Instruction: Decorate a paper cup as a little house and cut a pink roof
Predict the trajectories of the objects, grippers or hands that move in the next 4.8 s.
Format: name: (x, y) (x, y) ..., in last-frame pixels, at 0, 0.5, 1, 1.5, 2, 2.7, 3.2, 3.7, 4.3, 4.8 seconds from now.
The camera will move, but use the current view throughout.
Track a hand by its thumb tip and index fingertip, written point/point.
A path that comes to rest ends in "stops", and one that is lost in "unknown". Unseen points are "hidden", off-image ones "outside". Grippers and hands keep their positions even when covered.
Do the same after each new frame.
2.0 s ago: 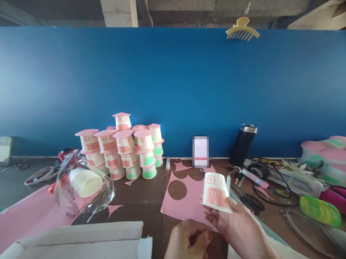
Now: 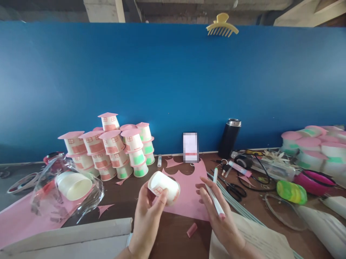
white paper cup with drawn pink windows: (164, 188) (174, 181) (182, 189) (185, 194) (185, 196) (184, 196) (183, 194) (184, 194) stops
white marker with pink end: (215, 202) (219, 200) (219, 196) (218, 197) (217, 197) (218, 198) (217, 199) (217, 198) (220, 199) (212, 206)
left hand: (166, 188)/(158, 178) (177, 181)/(168, 170) (182, 191)/(174, 174) (184, 199)/(179, 178) (185, 200)/(180, 179) (164, 181)/(164, 171) (198, 211)/(176, 171) (191, 206)/(177, 172) (182, 194)/(186, 183) (182, 194)/(190, 193)
right hand: (207, 192)/(200, 180) (208, 187)/(204, 187) (206, 186)/(205, 189) (204, 187)/(204, 190) (204, 189)/(203, 192) (203, 190)/(203, 193) (201, 191)/(202, 192) (202, 190)/(203, 193) (205, 191)/(204, 191) (198, 202)/(200, 212)

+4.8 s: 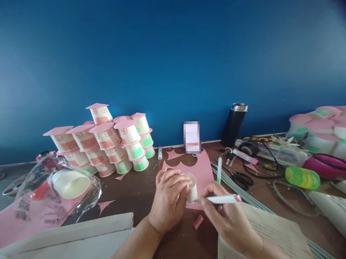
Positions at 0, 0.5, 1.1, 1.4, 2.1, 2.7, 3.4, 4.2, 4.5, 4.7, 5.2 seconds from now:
white marker with pink end: (220, 199) (208, 205) (204, 211) (203, 210) (205, 207) (211, 198) (213, 191) (212, 183) (212, 180) (210, 179) (211, 176)
right hand: (203, 196)/(207, 206) (197, 204)/(200, 215) (199, 213)/(195, 213) (197, 211)/(195, 213) (201, 207)/(200, 211) (209, 201)/(211, 204) (209, 192)/(211, 197) (205, 185)/(207, 191) (203, 183)/(204, 188) (202, 180)/(202, 186) (199, 177)/(202, 184)

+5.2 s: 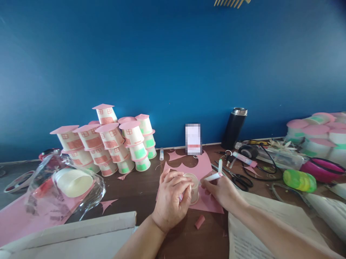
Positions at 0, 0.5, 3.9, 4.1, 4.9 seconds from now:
white marker with pink end: (212, 177) (211, 175) (202, 153) (209, 171) (222, 171)
left hand: (188, 187)/(197, 186) (189, 188)/(197, 187) (190, 186)/(197, 185) (190, 189)/(197, 186) (194, 194)/(182, 165)
right hand: (200, 178)/(203, 185) (198, 176)/(201, 183) (194, 152)/(193, 157) (203, 166)/(206, 177) (214, 167)/(213, 172)

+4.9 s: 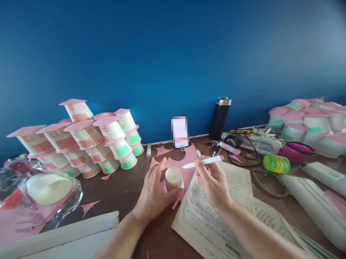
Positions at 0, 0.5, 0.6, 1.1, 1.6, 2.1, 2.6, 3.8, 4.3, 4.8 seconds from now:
white paper cup with drawn pink windows: (174, 181) (156, 169) (157, 169) (158, 169) (159, 170) (159, 169) (161, 170) (162, 172) (162, 171) (152, 166)
white marker with pink end: (203, 162) (193, 171) (189, 178) (182, 188) (182, 188) (182, 188) (182, 187) (184, 187) (190, 179) (198, 176)
left hand: (178, 186)/(166, 160) (158, 171)/(144, 155) (158, 172)/(146, 156) (159, 173)/(149, 158) (159, 173)/(151, 158) (160, 173)/(152, 158) (163, 177)/(153, 159) (169, 185)/(152, 162) (166, 180)/(152, 159) (154, 169)/(141, 157)
right hand: (196, 159)/(195, 164) (184, 171)/(183, 179) (179, 179)/(178, 186) (174, 191)/(176, 198) (174, 191)/(176, 199) (175, 191)/(176, 198) (175, 190)/(177, 197) (178, 190)/(181, 197) (180, 178)/(182, 185) (186, 173)/(187, 175)

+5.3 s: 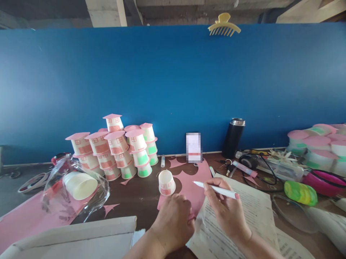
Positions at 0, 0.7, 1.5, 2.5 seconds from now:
pink marker cap: (192, 217) (189, 193) (192, 195) hidden
left hand: (188, 218)/(190, 217) (187, 194)/(193, 194) (187, 197)/(191, 194) (186, 202)/(191, 204)
right hand: (205, 185)/(205, 187) (205, 183)/(205, 192) (198, 190)/(196, 196) unknown

